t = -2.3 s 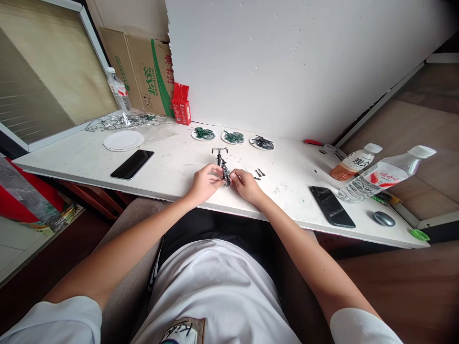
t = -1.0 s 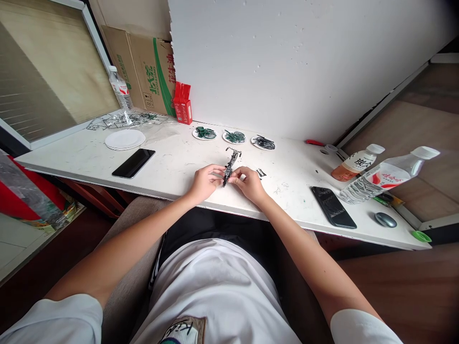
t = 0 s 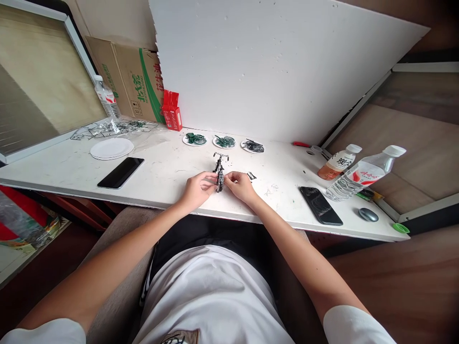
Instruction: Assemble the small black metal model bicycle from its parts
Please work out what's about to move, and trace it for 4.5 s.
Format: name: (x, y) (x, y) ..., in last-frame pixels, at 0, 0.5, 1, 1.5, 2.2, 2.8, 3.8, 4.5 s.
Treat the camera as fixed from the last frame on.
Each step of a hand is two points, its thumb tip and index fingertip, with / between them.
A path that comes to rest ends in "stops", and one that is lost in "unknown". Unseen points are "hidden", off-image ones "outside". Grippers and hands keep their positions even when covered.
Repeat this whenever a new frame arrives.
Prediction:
left hand: (218, 187)/(218, 177) (220, 188)/(219, 176) (216, 186)/(217, 175) (218, 182)/(216, 174) (218, 180)/(217, 173) (217, 180)/(214, 177) (218, 181)/(213, 180) (216, 178)/(214, 181)

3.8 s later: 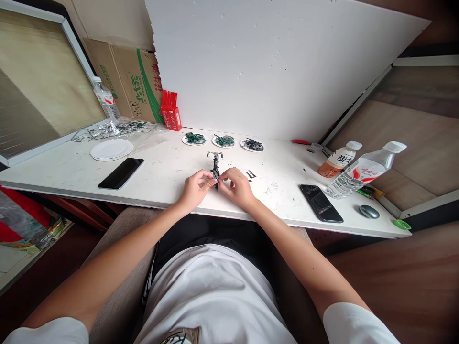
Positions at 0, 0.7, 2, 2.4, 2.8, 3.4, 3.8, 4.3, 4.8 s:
small black model bicycle: (216, 170) (216, 170) (214, 163) (210, 164) (204, 165) (204, 168) (203, 165) stops
left hand: (217, 180)/(213, 180) (215, 177)/(213, 180) (212, 177)/(208, 174) (209, 172)/(210, 175) (211, 176)/(211, 171) (211, 175)/(209, 169) (211, 174)/(207, 169) stops
right hand: (220, 181)/(220, 184) (220, 179)/(219, 183) (220, 174)/(220, 180) (220, 174)/(218, 180) (219, 175)/(216, 181) (220, 173)/(217, 181) (240, 158)/(236, 165) (247, 163)/(244, 165) (263, 164)/(260, 155)

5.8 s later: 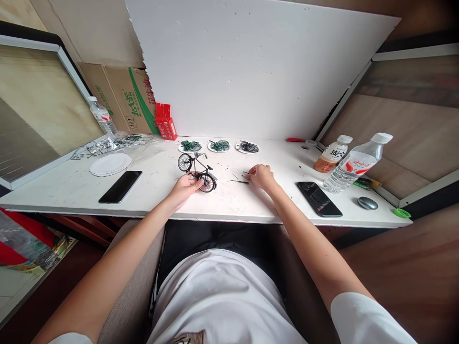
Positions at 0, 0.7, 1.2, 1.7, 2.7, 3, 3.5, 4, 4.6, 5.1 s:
small black model bicycle: (197, 172) (182, 168) (188, 169) (189, 170) stops
small black U-shaped kickstand: (245, 174) (208, 186) (212, 184) (214, 183) (213, 185) (214, 185) stops
left hand: (204, 181)/(202, 176) (198, 172)/(194, 172) (202, 174)/(199, 172) (203, 175)/(198, 172) (205, 179)/(198, 173) stops
right hand: (248, 175)/(249, 175) (216, 187)/(210, 187) stops

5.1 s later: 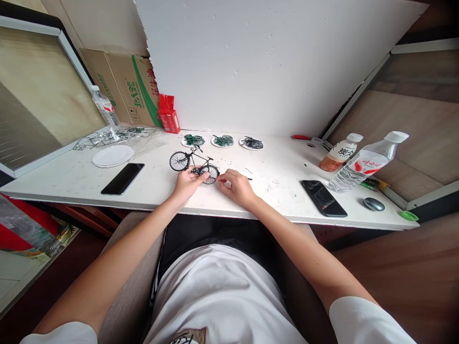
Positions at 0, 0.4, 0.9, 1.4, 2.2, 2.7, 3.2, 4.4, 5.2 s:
right hand: (221, 182)/(216, 181) (220, 182)/(215, 181) (220, 182)/(215, 181) (219, 183)/(214, 183) (220, 185)/(219, 188) (216, 186)/(217, 186) (242, 170)/(238, 174) (241, 170)/(241, 175) (242, 171)/(244, 178)

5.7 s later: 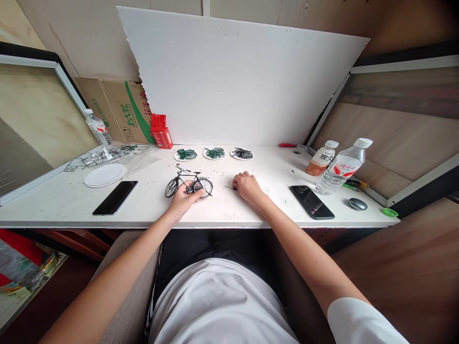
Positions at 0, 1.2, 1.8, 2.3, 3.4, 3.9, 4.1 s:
right hand: (237, 183)/(235, 186) (220, 182)/(218, 184) stops

